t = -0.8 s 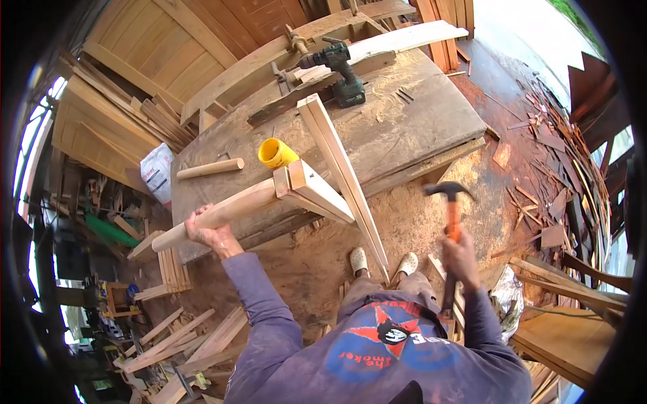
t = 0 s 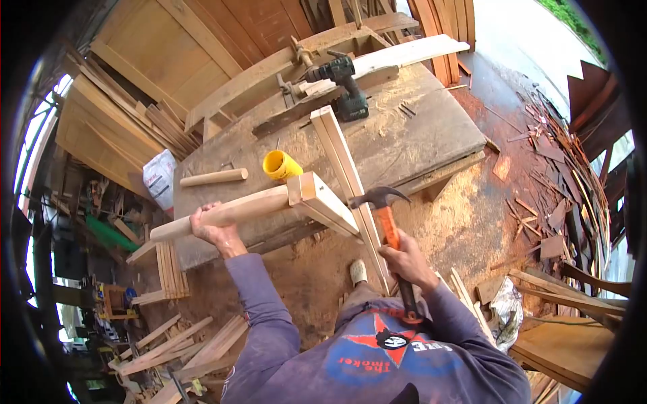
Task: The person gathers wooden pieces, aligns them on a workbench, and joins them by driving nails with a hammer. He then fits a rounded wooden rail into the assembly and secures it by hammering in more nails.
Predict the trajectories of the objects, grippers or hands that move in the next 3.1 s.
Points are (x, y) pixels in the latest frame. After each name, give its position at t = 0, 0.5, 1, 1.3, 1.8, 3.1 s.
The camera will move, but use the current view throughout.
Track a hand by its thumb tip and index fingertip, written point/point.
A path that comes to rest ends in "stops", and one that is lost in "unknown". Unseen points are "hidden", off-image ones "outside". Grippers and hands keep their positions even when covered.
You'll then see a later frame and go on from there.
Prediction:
claw hammer with orange and black handle: (389, 230) (366, 218) (456, 214) (481, 223) (402, 232) (438, 242)
wooden frame assembly with rounded rail: (295, 192) (293, 198) (292, 195) (288, 201) (283, 197) (285, 205)
right hand: (385, 244)/(388, 239) (391, 245)/(390, 228) (448, 224)/(449, 222) (481, 213)/(481, 214) (401, 247)/(402, 239) (429, 234)/(427, 236)

